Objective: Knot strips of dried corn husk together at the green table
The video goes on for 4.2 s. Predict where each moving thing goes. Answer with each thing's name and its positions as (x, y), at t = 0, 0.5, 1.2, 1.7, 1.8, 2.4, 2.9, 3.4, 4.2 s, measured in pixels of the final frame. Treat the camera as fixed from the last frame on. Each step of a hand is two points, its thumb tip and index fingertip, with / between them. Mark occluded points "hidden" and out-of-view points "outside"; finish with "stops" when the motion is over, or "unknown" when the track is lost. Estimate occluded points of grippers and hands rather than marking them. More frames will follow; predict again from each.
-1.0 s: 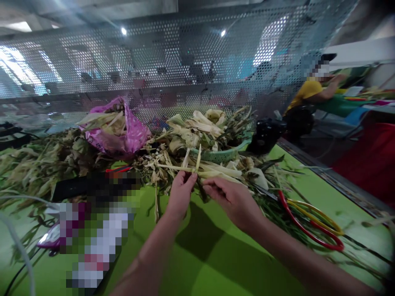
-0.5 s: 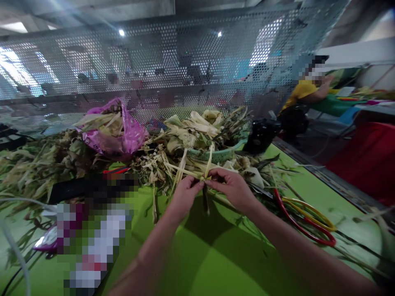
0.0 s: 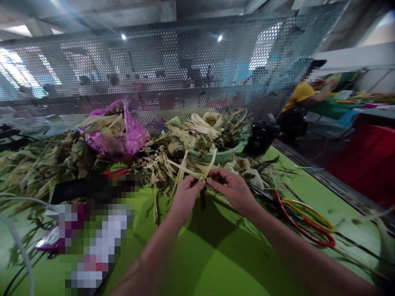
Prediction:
knotted corn husk strips: (204, 178) (204, 178) (204, 179) (197, 176) (199, 176) (203, 176) (203, 176) (202, 177) (192, 174)
left hand: (207, 181)/(209, 176) (211, 182)/(211, 178) (215, 187)/(213, 187) (197, 175)/(200, 174) (199, 176)/(201, 174) (202, 180)/(206, 175) (202, 178)/(203, 173) (202, 177)/(202, 181) (199, 176)/(199, 178)
right hand: (208, 181)/(208, 179) (204, 173)/(207, 174) (199, 177)/(202, 177) (203, 176)/(203, 175) (202, 178)/(203, 175) (204, 176)/(206, 179) (206, 176)/(205, 177) (206, 177)/(208, 174) (197, 200)/(189, 200)

